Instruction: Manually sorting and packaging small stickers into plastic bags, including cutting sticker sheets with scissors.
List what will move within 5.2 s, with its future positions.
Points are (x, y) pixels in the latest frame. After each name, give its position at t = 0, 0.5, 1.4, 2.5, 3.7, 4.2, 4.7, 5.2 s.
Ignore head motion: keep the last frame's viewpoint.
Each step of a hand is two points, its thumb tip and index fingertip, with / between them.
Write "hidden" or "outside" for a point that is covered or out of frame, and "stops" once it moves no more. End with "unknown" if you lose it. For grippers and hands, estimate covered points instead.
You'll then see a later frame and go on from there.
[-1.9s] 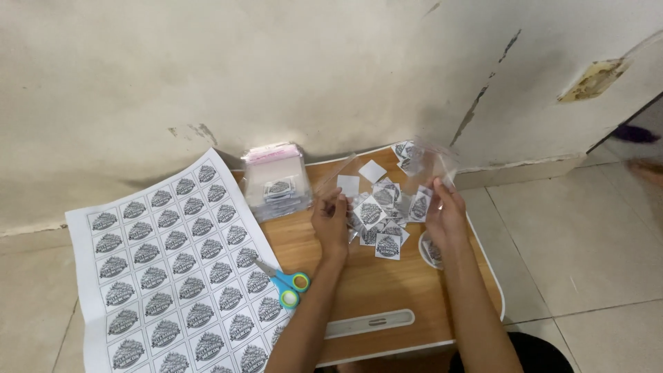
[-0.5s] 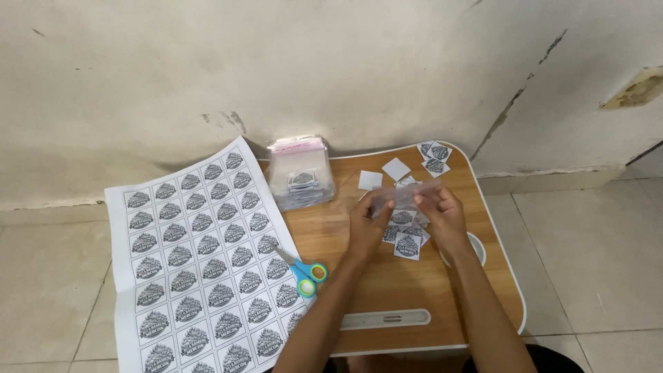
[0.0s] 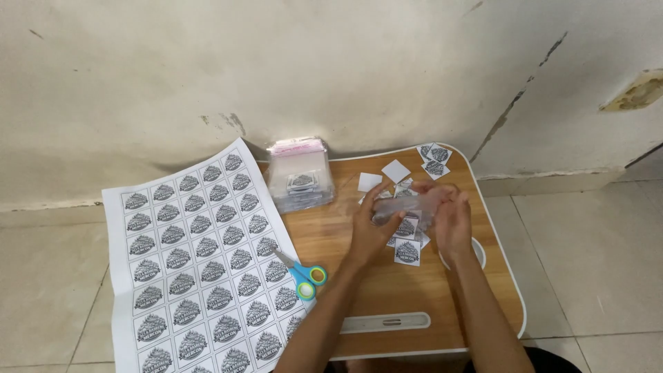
clear plastic bag with sticker: (408, 207) (398, 211) (409, 201) (405, 191) (294, 167) stops
clear plastic bag with sticker: hidden hidden hidden hidden (365, 217) (357, 221) (348, 264) (359, 318)
left hand: (406, 213)/(392, 184) (386, 200)/(387, 196) (388, 208)/(385, 189) (383, 199)/(383, 196) (275, 163)/(256, 153) (355, 235)/(352, 223) (368, 304)/(359, 276) (359, 354)/(365, 342)
right hand: (470, 192)/(431, 189) (430, 188)/(420, 182) (415, 198)/(416, 185) (439, 186)/(435, 183) (462, 192)/(462, 185) (462, 192)/(464, 186) (423, 211)/(416, 206) (419, 314)/(409, 308)

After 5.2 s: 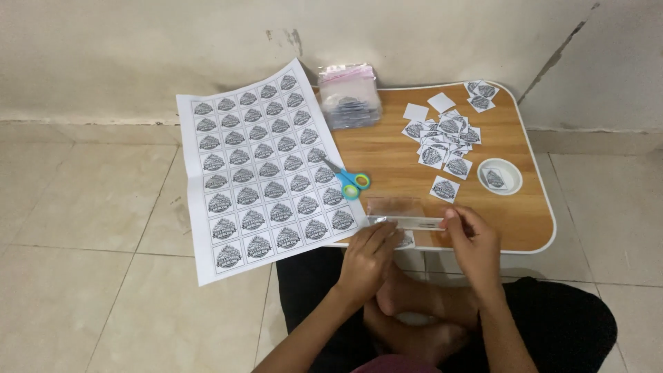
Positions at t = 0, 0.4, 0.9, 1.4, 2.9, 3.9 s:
blue and green scissors: (347, 179) (347, 179) (347, 179) (347, 179) (365, 188) (442, 257)
printed sticker sheet: (267, 172) (267, 172) (267, 172) (267, 172) (223, 149) (321, 171)
clear plastic bag with sticker: (396, 221) (407, 232) (367, 83) (345, 101) (345, 101) hidden
left hand: (397, 242)/(403, 233) (401, 277)/(402, 258) (354, 285)/(350, 270) (333, 285)/(329, 261) (209, 183)/(225, 184) (398, 253)/(412, 258)
right hand: (453, 215)/(443, 211) (431, 222)/(426, 207) (378, 69)/(373, 63) (363, 76)/(369, 62) (377, 194)/(371, 184) (454, 277)/(453, 256)

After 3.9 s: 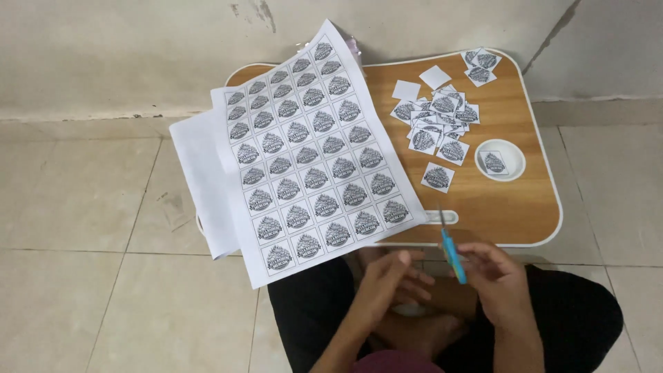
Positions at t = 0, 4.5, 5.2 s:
blue and green scissors: (452, 254) (346, 164) (356, 155)
left hand: (401, 254)/(418, 256) (465, 142)/(455, 117) (362, 164)/(343, 154)
right hand: (465, 274)/(464, 252) outside (472, 106)/(490, 88)

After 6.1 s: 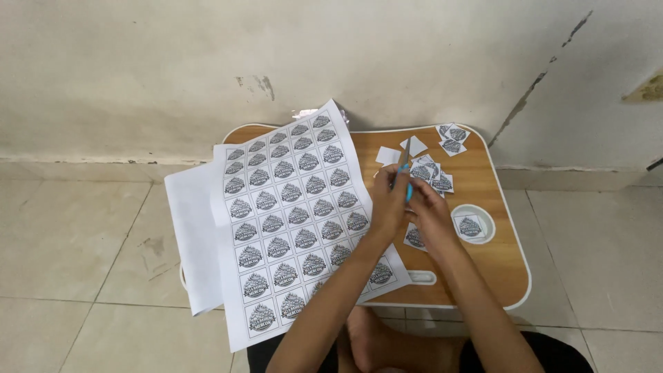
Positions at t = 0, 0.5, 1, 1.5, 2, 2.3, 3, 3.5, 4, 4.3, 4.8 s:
blue and green scissors: (406, 180) (417, 182) (327, 207) (304, 222) stops
white-backed square sticker: (387, 155) (387, 155) (387, 155) (387, 155) (398, 152) (396, 148) (394, 165) (399, 166) hidden hidden hidden
white-backed square sticker: (414, 146) (414, 146) (414, 146) (416, 147) (420, 148) (424, 148) (426, 148) (425, 167) stops
left hand: (408, 171)/(405, 170) (410, 184)/(398, 180) (316, 208)/(315, 191) (363, 186)/(367, 168) (395, 164)/(388, 157) (387, 159)/(386, 150) (399, 166)/(402, 164) (391, 166)/(398, 158) (389, 175)/(393, 171) stops
right hand: (407, 193)/(408, 178) (417, 198)/(422, 177) (436, 167)/(434, 162) (420, 154)/(431, 146) (425, 155)/(433, 150) (428, 155)/(433, 149) (427, 155)/(436, 147) (421, 159)/(427, 151) (433, 190)/(442, 183) (448, 161)/(447, 157) (437, 149)/(439, 139)

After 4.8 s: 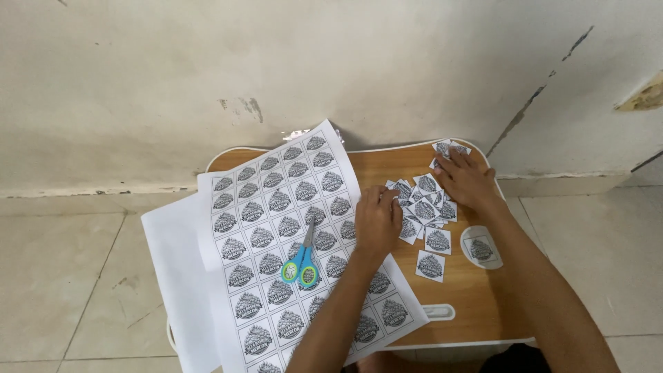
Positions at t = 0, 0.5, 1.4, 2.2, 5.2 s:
small cluster of cut stickers: (449, 153) (453, 163) (446, 179) stops
left hand: (394, 201)/(398, 196) (392, 200)/(397, 195) (408, 215)/(401, 201) (422, 220)/(417, 203) (414, 216)/(410, 205)
right hand: (438, 167)/(437, 156) (437, 183)/(437, 171) (457, 249)/(447, 223) (435, 224)/(426, 205) unknown

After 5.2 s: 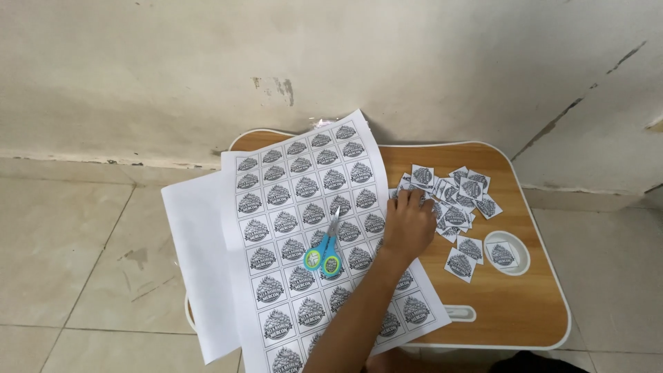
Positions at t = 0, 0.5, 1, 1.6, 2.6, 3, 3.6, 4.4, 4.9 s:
empty clear plastic bags: hidden hidden hidden (412, 209) (393, 200) (426, 184) stops
left hand: (431, 214)/(429, 203) (432, 213)/(430, 202) (442, 198)/(437, 189) (396, 207)/(393, 204) (372, 188)/(365, 177) (439, 164)/(408, 160) (425, 178)/(423, 174) (434, 184)/(428, 195) (438, 190)/(433, 192)

